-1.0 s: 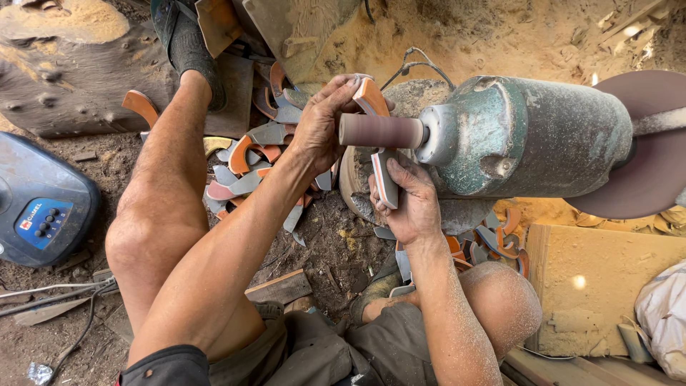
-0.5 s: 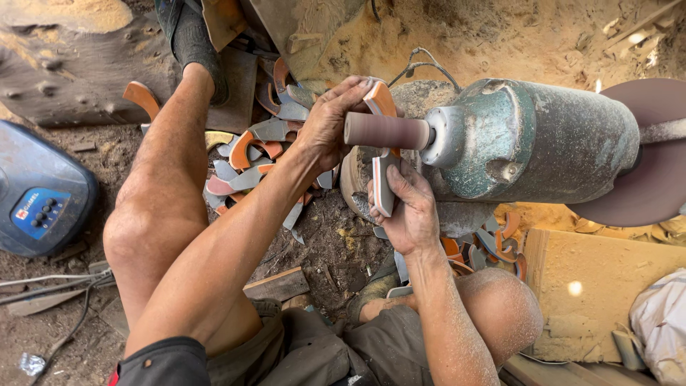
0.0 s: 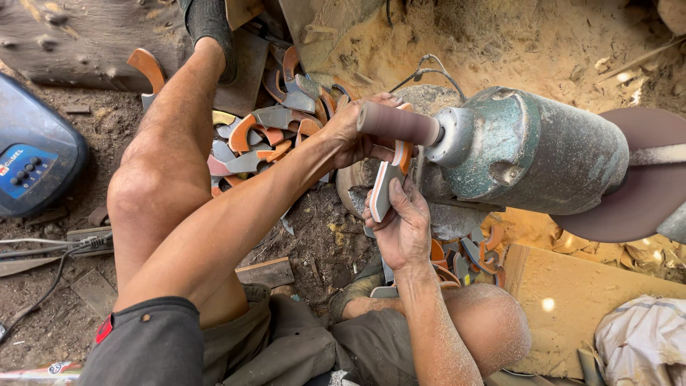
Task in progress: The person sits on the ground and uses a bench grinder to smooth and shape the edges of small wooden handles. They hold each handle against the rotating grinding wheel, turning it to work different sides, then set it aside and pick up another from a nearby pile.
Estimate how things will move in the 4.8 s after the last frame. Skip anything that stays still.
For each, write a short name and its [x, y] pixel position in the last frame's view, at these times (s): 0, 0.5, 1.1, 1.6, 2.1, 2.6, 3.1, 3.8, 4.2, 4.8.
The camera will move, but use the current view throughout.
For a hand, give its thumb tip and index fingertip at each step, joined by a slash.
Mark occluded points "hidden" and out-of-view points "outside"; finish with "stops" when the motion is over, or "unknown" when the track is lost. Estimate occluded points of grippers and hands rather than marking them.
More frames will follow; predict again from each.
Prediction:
curved orange and grey wooden handle: [394, 166] [388, 190] [383, 178] [379, 174] [412, 113] [419, 108] [416, 108] [400, 110] [404, 109] [354, 142]
left hand: [393, 98]/[407, 109] [390, 138]/[401, 148] [386, 137]/[398, 137] [379, 136]/[390, 131] [386, 131]/[397, 134] [397, 111]/[407, 110] [391, 129]/[399, 128] [402, 127]/[406, 112] [402, 125]/[408, 112] [358, 129]/[368, 120]
right hand: [399, 183]/[385, 178] [397, 203]/[378, 201] [398, 161]/[373, 182] [393, 177]/[365, 199] [372, 160]/[377, 171] [373, 142]/[379, 154] [373, 156]/[381, 169] [391, 158]/[397, 161] [391, 156]/[398, 156] [405, 163]/[384, 155]

